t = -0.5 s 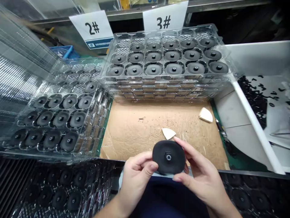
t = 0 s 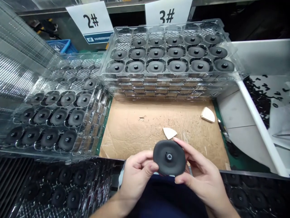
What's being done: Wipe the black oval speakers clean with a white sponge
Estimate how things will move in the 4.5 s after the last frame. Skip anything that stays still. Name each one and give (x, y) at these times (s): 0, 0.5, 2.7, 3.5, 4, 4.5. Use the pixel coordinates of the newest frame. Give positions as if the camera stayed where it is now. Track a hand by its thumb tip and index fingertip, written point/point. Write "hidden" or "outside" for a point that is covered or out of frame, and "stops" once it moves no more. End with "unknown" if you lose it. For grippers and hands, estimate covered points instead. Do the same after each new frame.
black oval speaker: (169, 157) (168, 158) (69, 84) stops
left hand: (157, 165)/(164, 157) (157, 165)/(163, 160) (63, 87)/(61, 85) (148, 127)/(148, 120) (148, 127)/(150, 120) (155, 153)/(160, 145)

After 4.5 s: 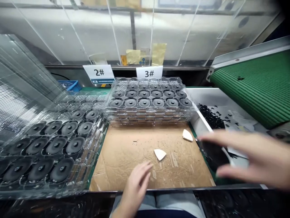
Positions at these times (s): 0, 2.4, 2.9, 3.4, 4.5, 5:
black oval speaker: (215, 155) (127, 167) (127, 164) (126, 163) outside (117, 210)
left hand: (149, 174)/(153, 165) (119, 169)/(127, 156) (118, 166)/(127, 157) (119, 166)/(126, 155) outside outside/(111, 202)

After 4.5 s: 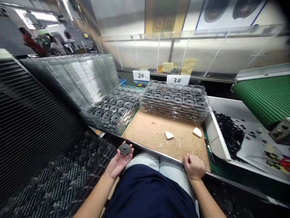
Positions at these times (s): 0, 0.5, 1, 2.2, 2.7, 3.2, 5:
black oval speaker: (125, 148) (136, 140) (149, 131) (151, 128) stops
white triangular sponge: (169, 135) (169, 135) (169, 135) (151, 123) (150, 126) (166, 127) (165, 149)
left hand: (119, 149)/(125, 141) (131, 140)/(136, 134) (146, 127)/(146, 129) (148, 125)/(152, 124) unknown
right hand: (184, 154)/(187, 152) (190, 166)/(187, 170) (180, 152)/(177, 153) (152, 125)/(148, 122) (156, 124)/(149, 125) (164, 127)/(160, 125) (165, 142)/(162, 143)

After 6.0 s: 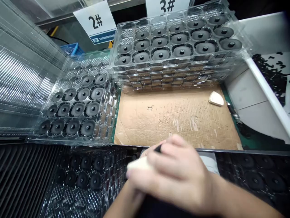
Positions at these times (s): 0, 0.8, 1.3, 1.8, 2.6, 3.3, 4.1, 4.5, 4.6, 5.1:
black oval speaker: hidden (161, 153) (160, 152) (160, 158) (156, 156) (153, 155) (155, 156) (156, 157) (156, 157) (155, 154)
white triangular sponge: (139, 165) (189, 144) (151, 158) (160, 142) (150, 157) (165, 152) (151, 154) (149, 163) (168, 161) (180, 149)
right hand: (158, 163)/(144, 158) (185, 147)/(177, 136) (163, 165)/(149, 159) (167, 145)/(154, 147) (174, 163)/(154, 162) (171, 161)/(156, 159) (173, 164)/(158, 148) (165, 170)/(149, 161) (175, 163)/(159, 160) (181, 145)/(175, 141)

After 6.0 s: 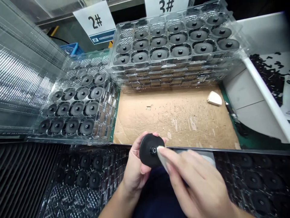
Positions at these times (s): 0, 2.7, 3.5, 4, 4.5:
white triangular sponge: (164, 159) (157, 161) (152, 145) (153, 155) (153, 165)
left hand: (148, 168)/(149, 134) (155, 156)/(153, 131) unknown
right hand: (169, 162)/(155, 148) (155, 154)/(142, 153) (154, 157)/(143, 156) (168, 149)/(162, 149) (147, 156)/(136, 155)

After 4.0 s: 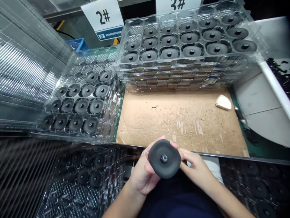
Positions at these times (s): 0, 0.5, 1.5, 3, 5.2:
black oval speaker: (164, 159) (159, 155) (171, 167) (180, 205) outside
white triangular sponge: (164, 161) (164, 172) (155, 149) (172, 130) (172, 130)
left hand: (156, 169)/(165, 140) (158, 164)/(159, 140) (166, 171)/(181, 153) outside/(163, 150) outside
right hand: (176, 154)/(169, 154) (160, 163)/(146, 160) (176, 154)/(156, 153) (190, 217)/(178, 197) outside

